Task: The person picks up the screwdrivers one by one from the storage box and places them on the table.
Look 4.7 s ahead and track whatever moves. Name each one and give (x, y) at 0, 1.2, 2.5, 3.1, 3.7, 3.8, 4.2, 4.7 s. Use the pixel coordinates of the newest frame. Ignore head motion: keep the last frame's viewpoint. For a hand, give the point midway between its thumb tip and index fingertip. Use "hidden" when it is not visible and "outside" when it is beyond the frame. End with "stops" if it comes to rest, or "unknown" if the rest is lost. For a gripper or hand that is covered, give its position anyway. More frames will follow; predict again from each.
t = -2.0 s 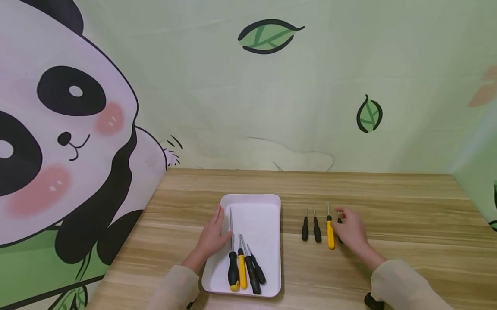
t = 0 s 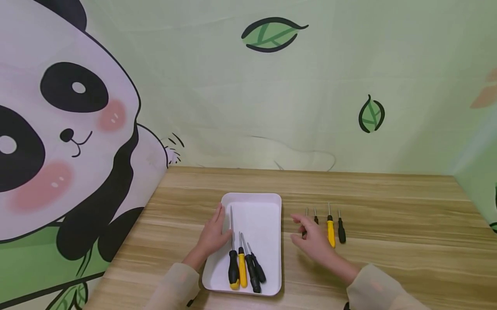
right hand: (285, 220) (265, 234) (249, 240) stops

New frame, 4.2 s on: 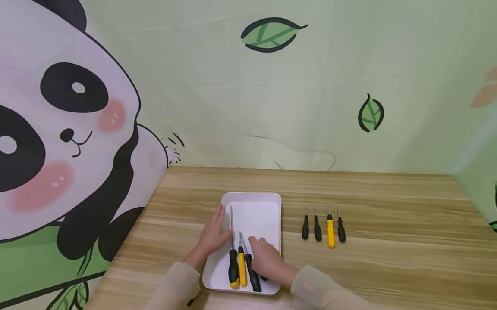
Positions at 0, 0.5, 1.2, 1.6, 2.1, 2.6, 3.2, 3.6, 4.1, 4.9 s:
small black screwdriver: (259, 264) (258, 264) (258, 255) (260, 251) (265, 245) (269, 240) (274, 236) (279, 233) (286, 228) (299, 223)
right hand: (249, 242) (249, 242) (250, 241) (252, 237) (257, 232) (261, 227) (266, 224) (271, 221) (277, 217) (289, 212)

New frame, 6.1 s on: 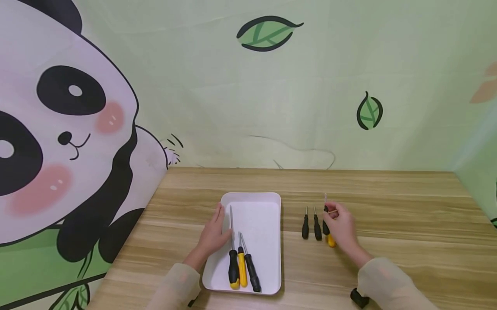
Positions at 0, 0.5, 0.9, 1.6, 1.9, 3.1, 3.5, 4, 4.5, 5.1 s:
small black screwdriver: (326, 215) (339, 215) (346, 217) (349, 220) (350, 222) stops
right hand: (316, 205) (327, 204) (333, 205) (336, 208) (337, 210) (339, 210) (335, 209) (319, 211) (301, 218) (285, 223)

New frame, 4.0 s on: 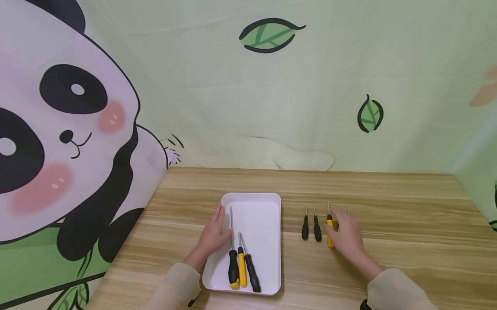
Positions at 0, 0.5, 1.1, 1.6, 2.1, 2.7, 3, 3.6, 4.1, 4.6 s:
right hand: (319, 212) (301, 219) (285, 224) (270, 237) (259, 242) (249, 248) (247, 249) (245, 251) stops

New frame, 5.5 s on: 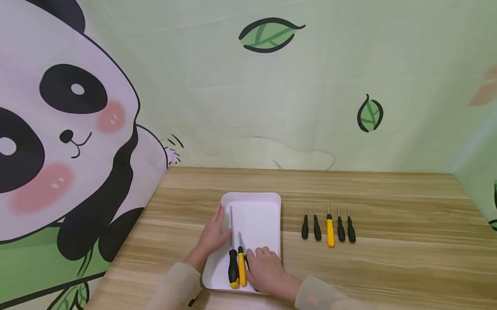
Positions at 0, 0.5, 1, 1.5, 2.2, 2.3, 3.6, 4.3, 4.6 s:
long black screwdriver: (249, 263) (250, 264) (249, 263) (252, 261) (252, 256) (253, 256) (260, 241) (267, 232) (272, 227)
right hand: (245, 252) (246, 253) (248, 254) (248, 254) (250, 252) (250, 252) (255, 235) (263, 224) (266, 221)

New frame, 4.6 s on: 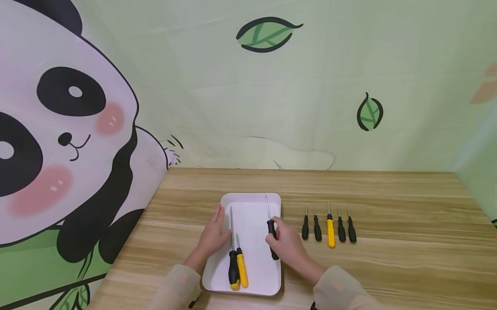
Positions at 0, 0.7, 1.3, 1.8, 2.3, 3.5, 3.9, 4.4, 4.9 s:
long black screwdriver: (272, 228) (285, 220) (300, 217) (310, 218) (319, 215) (342, 212) (350, 213) (357, 217) (360, 223)
right hand: (266, 221) (279, 213) (293, 210) (301, 211) (309, 209) (330, 206) (337, 207) (343, 210) (345, 215)

